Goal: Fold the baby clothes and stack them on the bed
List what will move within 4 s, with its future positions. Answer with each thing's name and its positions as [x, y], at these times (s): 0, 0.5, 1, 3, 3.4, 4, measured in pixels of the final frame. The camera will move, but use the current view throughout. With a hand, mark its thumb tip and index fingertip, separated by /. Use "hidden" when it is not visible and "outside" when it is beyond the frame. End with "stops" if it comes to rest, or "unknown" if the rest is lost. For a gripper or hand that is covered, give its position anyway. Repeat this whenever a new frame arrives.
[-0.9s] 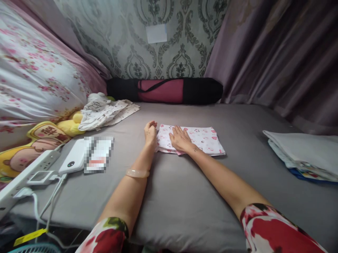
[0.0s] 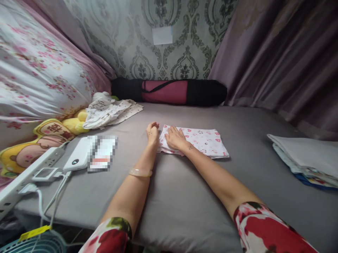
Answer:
folded pink-patterned white baby garment: [192, 142] [191, 141] [190, 142] [229, 140] [332, 142] outside
left hand: [156, 129]/[156, 123] [156, 129]/[156, 123] [182, 138]/[182, 132] [204, 122]/[203, 119] [288, 122]/[290, 119] [321, 142]/[311, 136]
right hand: [165, 134]/[168, 128] [160, 132]/[161, 127] [202, 135]/[202, 131] [254, 146]/[250, 128] outside outside

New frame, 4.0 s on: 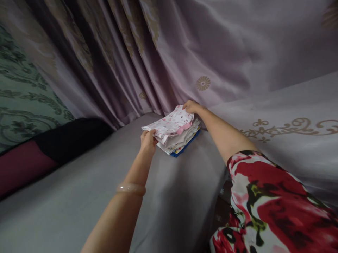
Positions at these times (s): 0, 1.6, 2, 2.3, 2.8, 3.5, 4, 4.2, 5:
folded pink-patterned white baby garment: [170, 124] [171, 131] [172, 132] [173, 132] [154, 140] stops
left hand: [157, 131]/[152, 130] [170, 144]/[162, 140] [165, 148]/[158, 146] [129, 172]/[130, 170] [24, 249]/[23, 250] outside outside outside outside
right hand: [188, 112]/[182, 109] [180, 118]/[184, 119] [167, 124]/[169, 122] [164, 128]/[166, 127] [152, 143]/[150, 137] [102, 186]/[103, 176] outside outside outside

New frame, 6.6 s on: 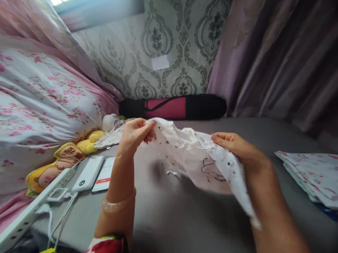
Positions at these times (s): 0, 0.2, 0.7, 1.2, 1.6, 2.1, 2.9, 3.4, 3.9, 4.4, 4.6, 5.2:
white baby shirt with hippo print: [194, 156] [192, 173] [190, 174] [194, 172] [193, 172] [192, 172] [193, 169] [204, 140] [203, 150] [204, 139] [200, 146] [204, 157]
left hand: [156, 122]/[153, 129] [161, 151]/[156, 156] [171, 151]/[171, 150] [172, 150]/[173, 151] [172, 150]/[173, 151] [174, 149]/[174, 151] [173, 139]/[172, 143] [166, 110]/[168, 108] [175, 116]/[174, 117] [172, 111]/[172, 112] [170, 111]/[168, 112] [167, 124]/[166, 123]
right hand: [211, 138]/[208, 142] [210, 157]/[211, 158] [197, 169]/[200, 163] [219, 148]/[215, 147] [206, 144]/[202, 143] [196, 146]/[194, 145] [209, 136]/[206, 136] [245, 108]/[235, 108] [236, 115]/[228, 115] [236, 110]/[229, 111] [232, 113]/[226, 114] [246, 121]/[235, 119]

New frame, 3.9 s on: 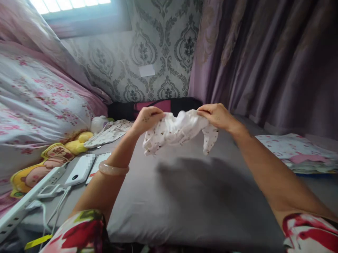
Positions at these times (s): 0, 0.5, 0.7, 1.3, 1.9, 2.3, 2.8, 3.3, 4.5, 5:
white baby shirt with hippo print: [178, 129] [179, 122] [177, 127] [177, 129] [178, 178] [178, 169] [177, 153] [177, 150] [175, 148] [175, 149]
left hand: [160, 110]/[159, 111] [157, 106]/[157, 107] [156, 106]/[155, 108] [154, 114]/[154, 115] [157, 143]/[156, 147] [162, 142]/[161, 144] [163, 133]/[163, 135] [166, 131]/[163, 132] [192, 141]/[189, 138] [189, 146]/[189, 139]
right hand: [198, 107]/[195, 108] [198, 104]/[196, 106] [196, 106]/[195, 108] [202, 109]/[198, 110] [190, 139]/[189, 143] [188, 142]/[189, 144] [185, 133]/[186, 134] [183, 131]/[184, 131] [211, 135]/[210, 135] [220, 139]/[217, 136]

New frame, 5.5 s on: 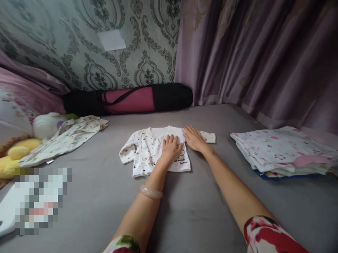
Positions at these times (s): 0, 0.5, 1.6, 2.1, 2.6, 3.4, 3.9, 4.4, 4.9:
left hand: [181, 144]/[177, 137] [180, 146]/[177, 138] [164, 138]/[163, 132] [128, 150]/[124, 148] [125, 148]/[126, 147] [110, 148]/[103, 151] [101, 144]/[97, 139] [102, 148]/[103, 140] [129, 141]/[128, 136]
right hand: [184, 134]/[183, 128] [183, 136]/[187, 131] [183, 141]/[182, 134] [183, 140]/[183, 134] [148, 133]/[147, 134] [138, 135]/[140, 134] [133, 140]/[136, 134] [134, 139]/[136, 132] [133, 139]/[137, 131]

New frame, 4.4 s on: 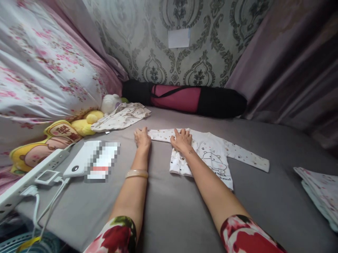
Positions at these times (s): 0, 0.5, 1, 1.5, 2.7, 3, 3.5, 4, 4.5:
left hand: [145, 135]/[146, 128] [168, 136]/[167, 130] [144, 131]/[143, 128] [153, 140]/[153, 141] [184, 165]/[185, 163] [199, 171]/[191, 167] [194, 166]/[191, 165] [198, 163]/[201, 169] [200, 170]/[203, 174]
right hand: [173, 136]/[175, 130] [173, 135]/[177, 129] [172, 135]/[176, 129] [199, 150]/[195, 151] [203, 165]/[201, 164] [205, 161]/[201, 158] [204, 161]/[200, 157] [205, 161]/[198, 158] [202, 163]/[196, 159]

